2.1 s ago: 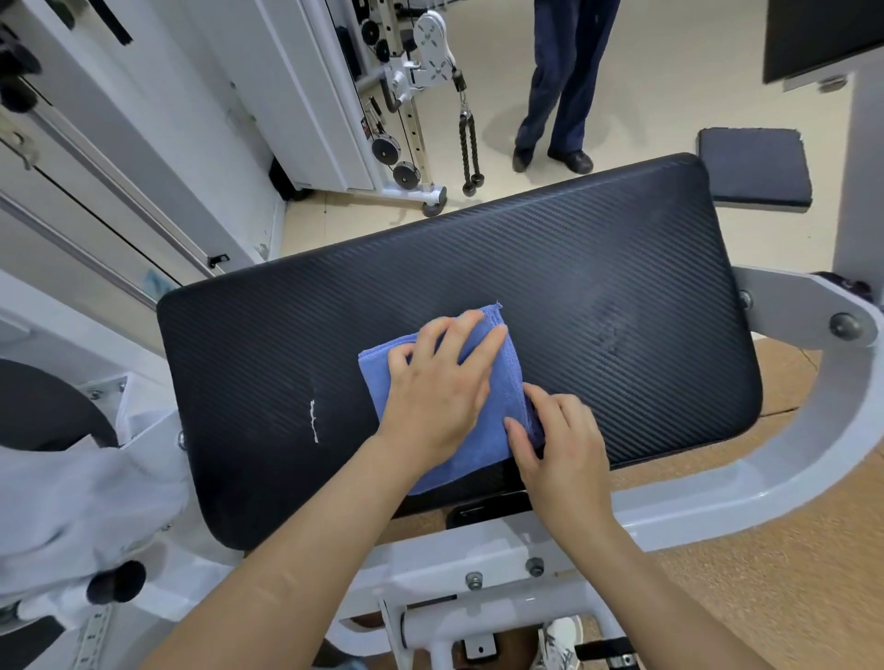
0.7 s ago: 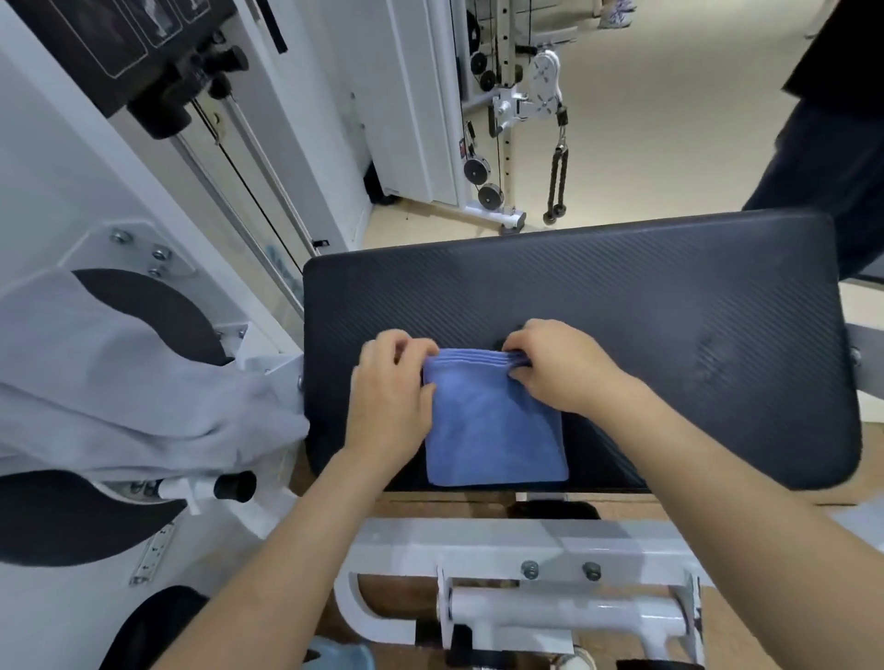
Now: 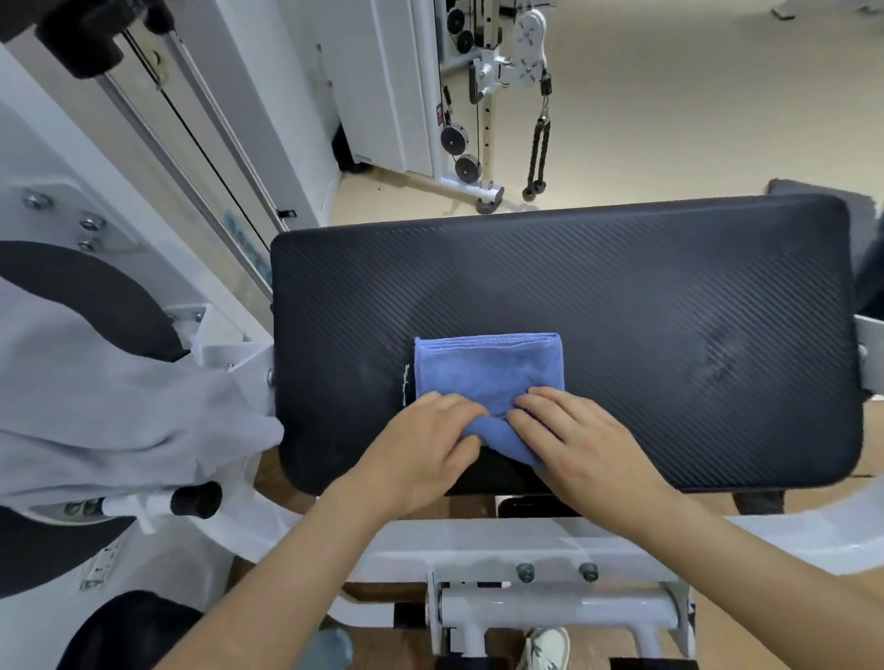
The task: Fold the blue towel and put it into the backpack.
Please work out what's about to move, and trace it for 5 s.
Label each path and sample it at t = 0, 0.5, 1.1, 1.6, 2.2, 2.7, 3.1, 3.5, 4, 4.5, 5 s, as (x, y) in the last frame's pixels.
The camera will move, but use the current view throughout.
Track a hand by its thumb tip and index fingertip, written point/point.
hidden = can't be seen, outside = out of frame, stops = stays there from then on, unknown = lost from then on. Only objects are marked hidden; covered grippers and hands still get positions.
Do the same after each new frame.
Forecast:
blue towel: (490, 394) (489, 377) (491, 362) (492, 360) (491, 353) (513, 440) outside outside outside outside outside
black backpack: (131, 635) (131, 635) (131, 635) (131, 635) (131, 635) (131, 635) (131, 635) (131, 635) (131, 635) (131, 635) outside
left hand: (476, 431)/(486, 428) (449, 392)/(443, 379) (454, 350)/(432, 330) (463, 392)/(475, 355) (471, 371)/(477, 342) (497, 445)/(484, 426) (444, 640)/(408, 589) outside outside outside outside
right hand: (526, 448)/(516, 416) (523, 389)/(524, 376) (518, 330)/(546, 331) (519, 333)/(546, 326) (547, 373)/(527, 334) (576, 363)/(568, 316) (418, 658)/(409, 605) outside outside outside outside

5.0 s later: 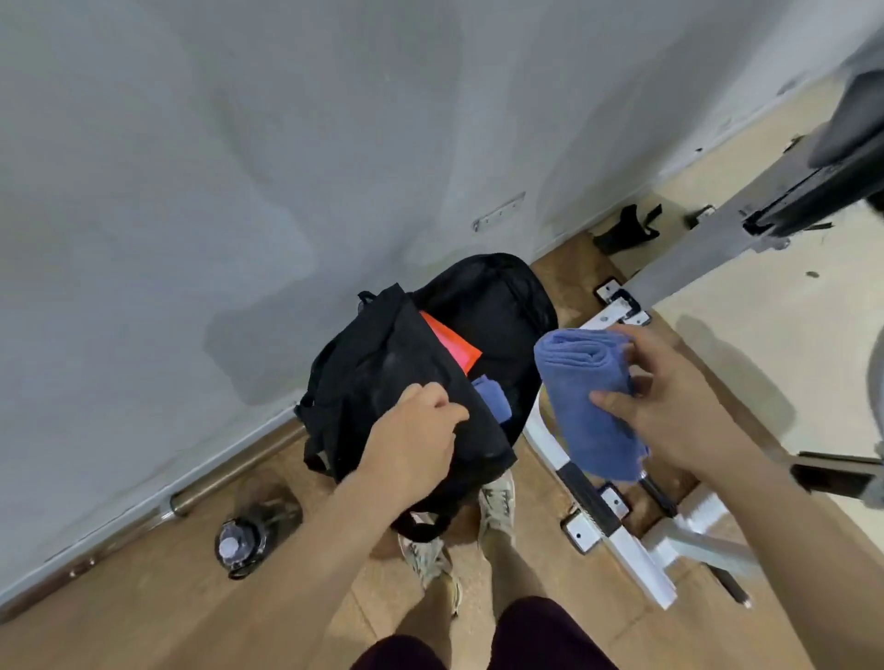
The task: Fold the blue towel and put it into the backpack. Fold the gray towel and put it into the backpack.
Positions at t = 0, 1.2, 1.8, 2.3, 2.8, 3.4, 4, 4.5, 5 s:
blue towel: (591, 401) (492, 412) (482, 405) (492, 398) stops
gray towel: (854, 117) (854, 117) (854, 117) (854, 117) (854, 117) (854, 117) outside outside outside
black backpack: (425, 384) (436, 377) (430, 379) (435, 382) (498, 296) stops
left hand: (454, 418)/(470, 394) (447, 397)/(450, 377) (456, 392)/(461, 369) (456, 396)/(430, 348) (435, 360)/(465, 361) unknown
right hand: (592, 400)/(594, 340) (461, 406)/(455, 398) (475, 393)/(464, 383) (496, 372)/(484, 381) (682, 318)/(669, 310) unknown

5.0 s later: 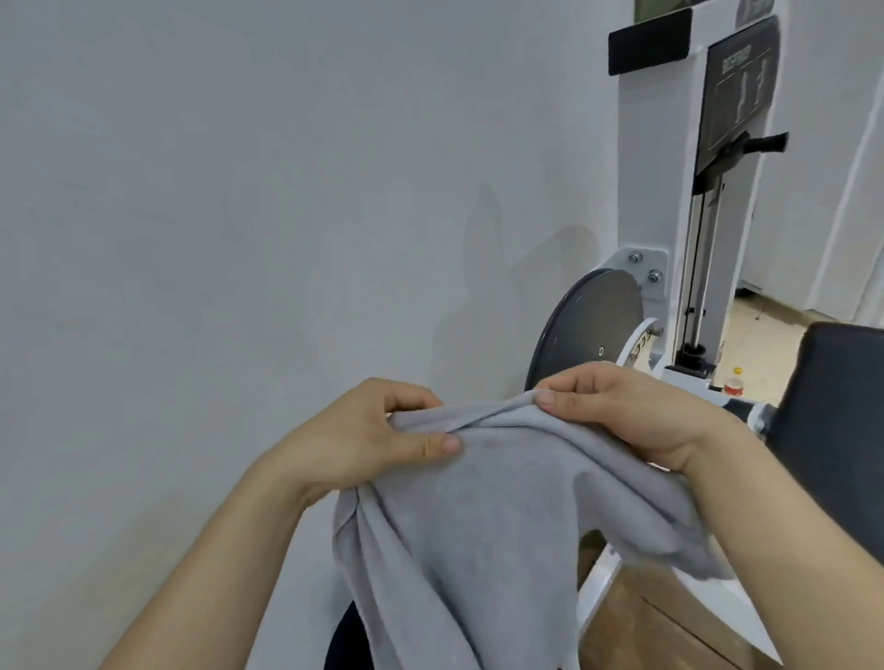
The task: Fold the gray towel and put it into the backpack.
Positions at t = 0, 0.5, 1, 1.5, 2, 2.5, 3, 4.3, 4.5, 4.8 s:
gray towel: (490, 532) outside outside outside outside outside outside outside outside outside
left hand: (469, 442)/(462, 439) outside outside unknown
right hand: (530, 399)/(521, 429) outside unknown

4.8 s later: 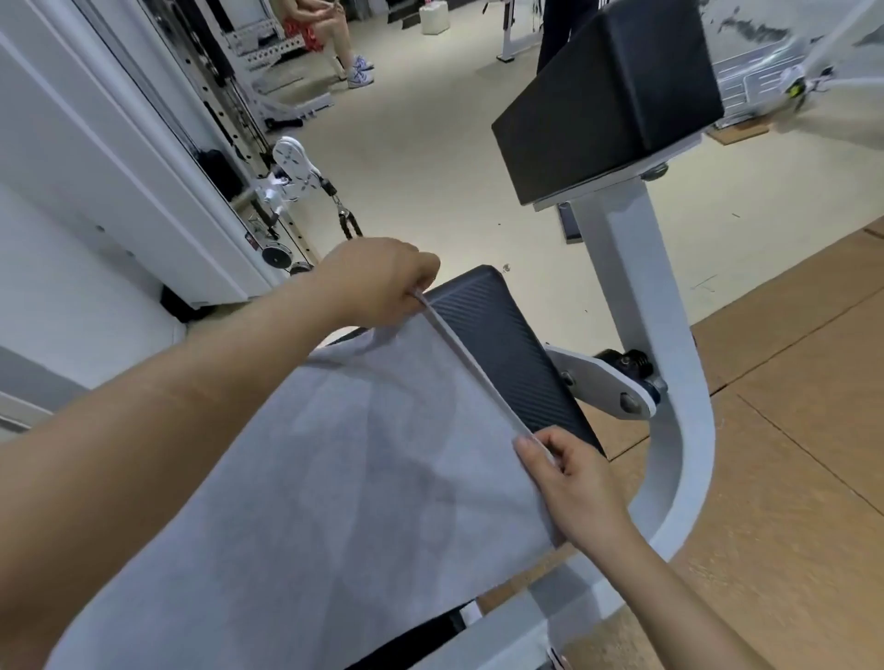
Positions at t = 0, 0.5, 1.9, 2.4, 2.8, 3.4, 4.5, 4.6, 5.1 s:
gray towel: (304, 518) (365, 483) (320, 533) (324, 525) (257, 585) (143, 662) (152, 661) outside outside
left hand: (419, 295)/(412, 287) (457, 268)/(461, 270) (595, 494)/(588, 487) (581, 497)/(586, 491) (412, 607)/(409, 607) outside outside outside outside
right hand: (517, 439)/(520, 463) (548, 462)/(562, 486) (536, 330)/(515, 301) (480, 290)/(497, 298) (358, 328)/(357, 303) outside outside outside outside

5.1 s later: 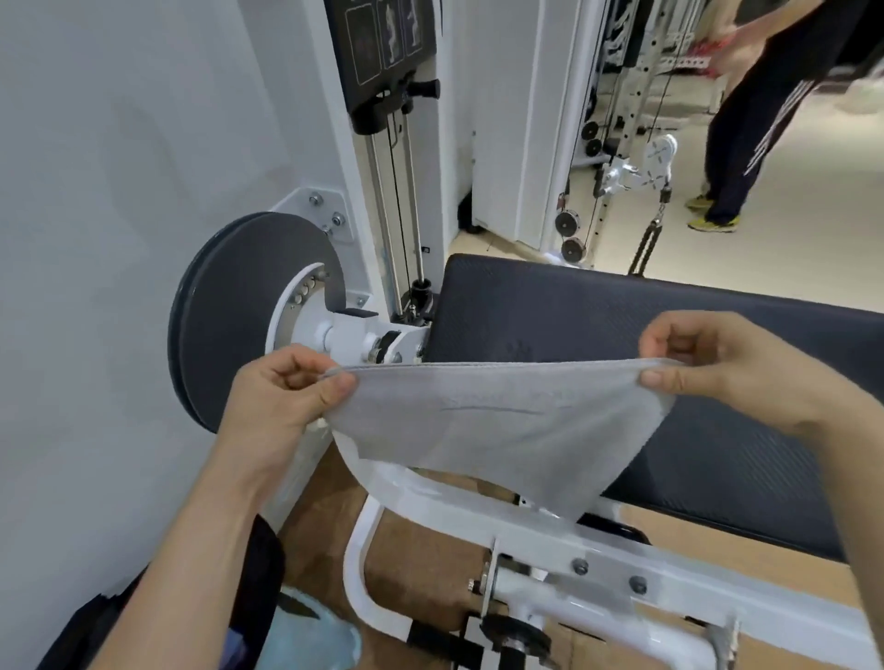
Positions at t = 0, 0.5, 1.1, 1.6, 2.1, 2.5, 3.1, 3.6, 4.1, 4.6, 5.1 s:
gray towel: (504, 421) (638, 497) (638, 409) (639, 380) (624, 385) (633, 378) (630, 392) (629, 405) (636, 408) (624, 382) (621, 380)
left hand: (355, 378)/(349, 380) (513, 363)/(516, 365) (544, 288)/(546, 284) (547, 258)/(539, 255) (548, 249)/(538, 249) (520, 438)/(510, 424) (501, 453)/(493, 451) (500, 478)/(511, 463) (501, 427)/(510, 420) (512, 319)/(513, 326) (526, 326)/(517, 313)
right hand: (639, 383)/(648, 376) (809, 443)/(803, 434) (760, 330)/(756, 325) (763, 293)/(746, 286) (779, 407)/(791, 383) (748, 496)/(750, 488) (749, 519)/(774, 519) (751, 564)/(744, 530) (782, 482)/(769, 477) (748, 338)/(735, 345) (735, 333)/(731, 344)

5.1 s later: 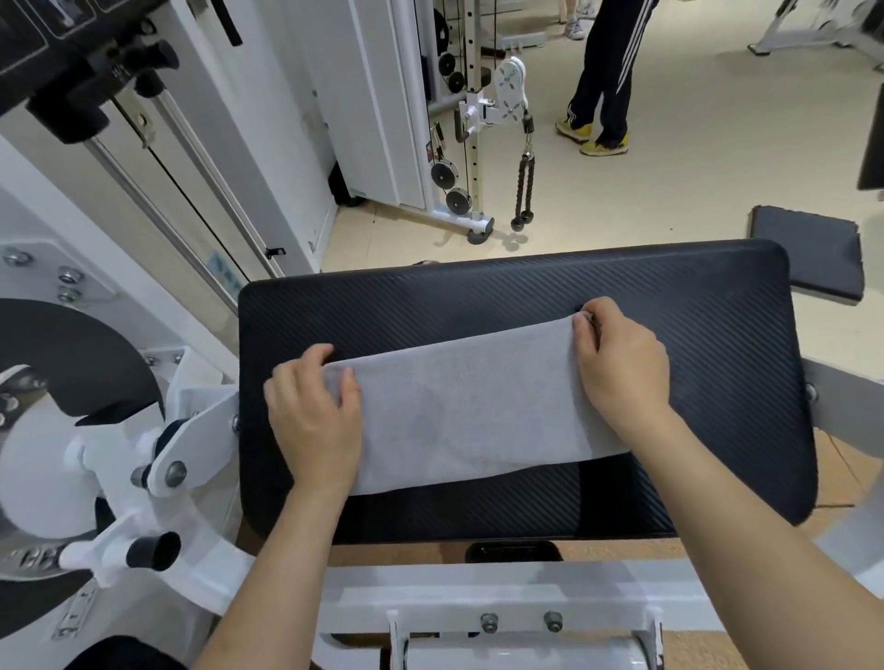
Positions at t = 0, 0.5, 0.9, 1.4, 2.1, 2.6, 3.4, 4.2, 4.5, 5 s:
gray towel: (472, 405) (474, 401) (478, 403) (478, 405) (486, 407) (559, 400) (550, 399) stops
left hand: (344, 368)/(330, 354) (445, 405)/(435, 353) (441, 404)/(439, 355) (361, 390)/(354, 385) (365, 402)/(369, 400) (526, 358)/(534, 317) (602, 336)/(594, 337) (596, 343)/(609, 346) (584, 433)/(571, 367) (587, 406)/(579, 349)
right hand: (584, 312)/(585, 322) (471, 387)/(467, 338) (530, 375)/(535, 323) (530, 375)/(534, 323) (441, 431)/(453, 375) (512, 406)/(530, 344) (614, 394)/(616, 364) (613, 402)/(615, 395) (617, 403)/(613, 396) (589, 424)/(625, 395)

